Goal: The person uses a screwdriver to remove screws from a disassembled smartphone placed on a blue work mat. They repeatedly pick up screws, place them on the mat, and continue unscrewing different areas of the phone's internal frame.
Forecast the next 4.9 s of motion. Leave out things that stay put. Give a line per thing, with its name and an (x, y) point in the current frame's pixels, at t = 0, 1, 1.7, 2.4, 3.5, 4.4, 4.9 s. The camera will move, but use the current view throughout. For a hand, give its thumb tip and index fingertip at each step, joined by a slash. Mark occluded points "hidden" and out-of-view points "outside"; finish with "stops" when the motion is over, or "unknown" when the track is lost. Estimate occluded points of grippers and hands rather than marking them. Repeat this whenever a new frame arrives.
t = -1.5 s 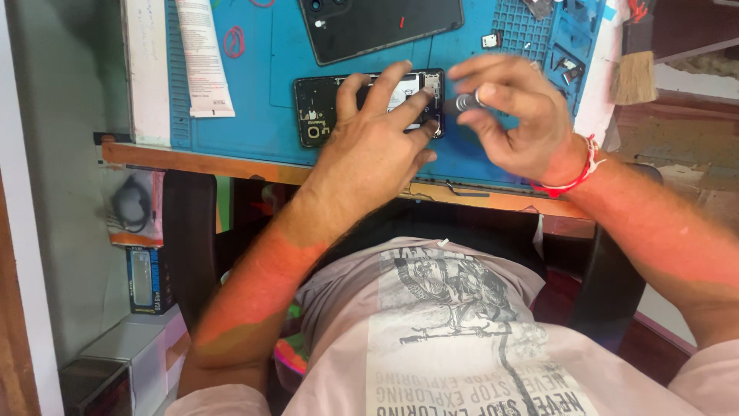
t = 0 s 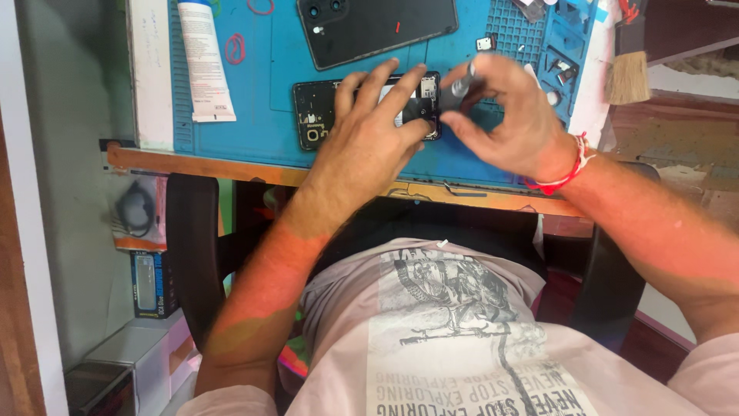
silver precision screwdriver: (454, 94) (476, 72) (473, 73) (443, 130) (450, 124) (494, 38) (466, 50)
right hand: (451, 113)/(481, 57) (464, 100)/(509, 25) (464, 102)/(505, 28) (460, 132)/(456, 123) (460, 131)/(470, 106) (488, 64)/outside (451, 79)/(511, 1)

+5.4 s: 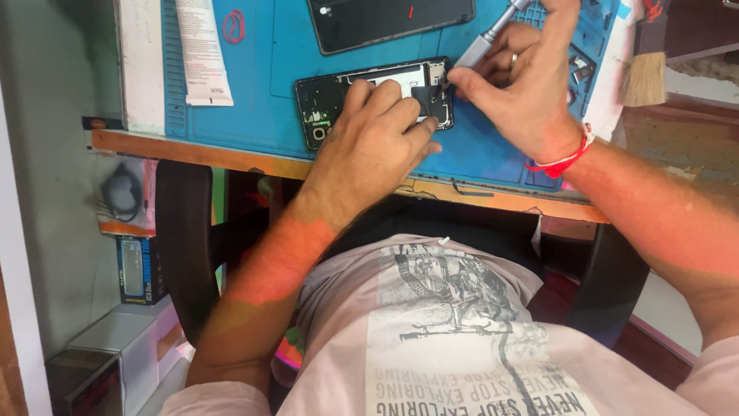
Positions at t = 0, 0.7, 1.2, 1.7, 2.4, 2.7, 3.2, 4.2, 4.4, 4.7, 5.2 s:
silver precision screwdriver: (480, 45) (440, 96) (447, 90) (451, 92) (452, 92) (453, 83) (528, 15) (525, 20) (515, 29) (496, 34) (492, 35)
right hand: (463, 74)/outside (444, 108)/(461, 80) (450, 102)/(472, 70) (454, 101)/(472, 69) (456, 100)/(471, 73) (451, 100)/(475, 63) (523, 42)/outside (515, 47)/outside (507, 56)/outside (486, 62)/outside (484, 62)/outside

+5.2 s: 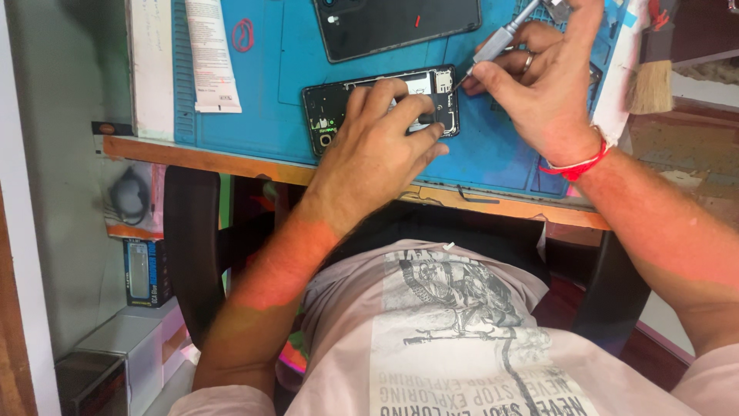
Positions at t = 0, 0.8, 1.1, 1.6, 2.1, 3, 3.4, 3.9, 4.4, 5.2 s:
silver precision screwdriver: (497, 43) (471, 84) (466, 89) (468, 83) (467, 81) (514, 29) (518, 23) (483, 24) (482, 25) (480, 31)
left hand: (443, 155)/(439, 131) (442, 155)/(440, 130) (442, 159)/(444, 130) (442, 164)/(439, 132) (442, 163)/(439, 131) (446, 161)/(440, 98) (450, 161)/(442, 107) stops
right hand: (488, 69)/outside (472, 95)/(490, 62) (472, 92)/(489, 73) (467, 87)/(493, 59) (466, 88)/(488, 59) (497, 57)/(571, 0) (512, 52)/outside (478, 49)/outside (477, 49)/outside (470, 57)/outside

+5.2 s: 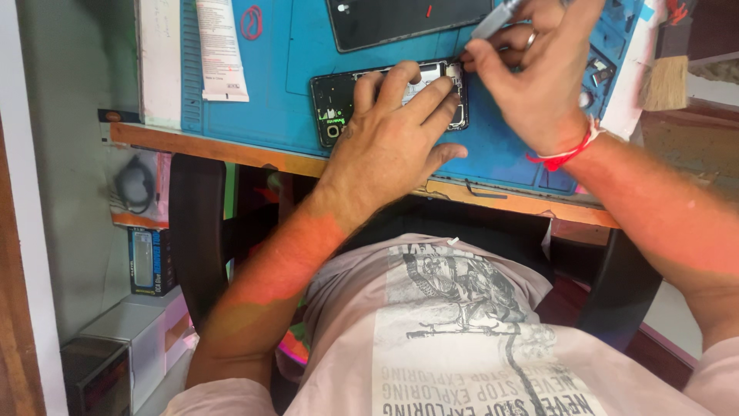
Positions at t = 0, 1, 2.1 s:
silver precision screwdriver: (493, 22) (473, 43) (474, 37)
right hand: (482, 49)/outside (476, 54)/(509, 13) (467, 57)/(498, 19)

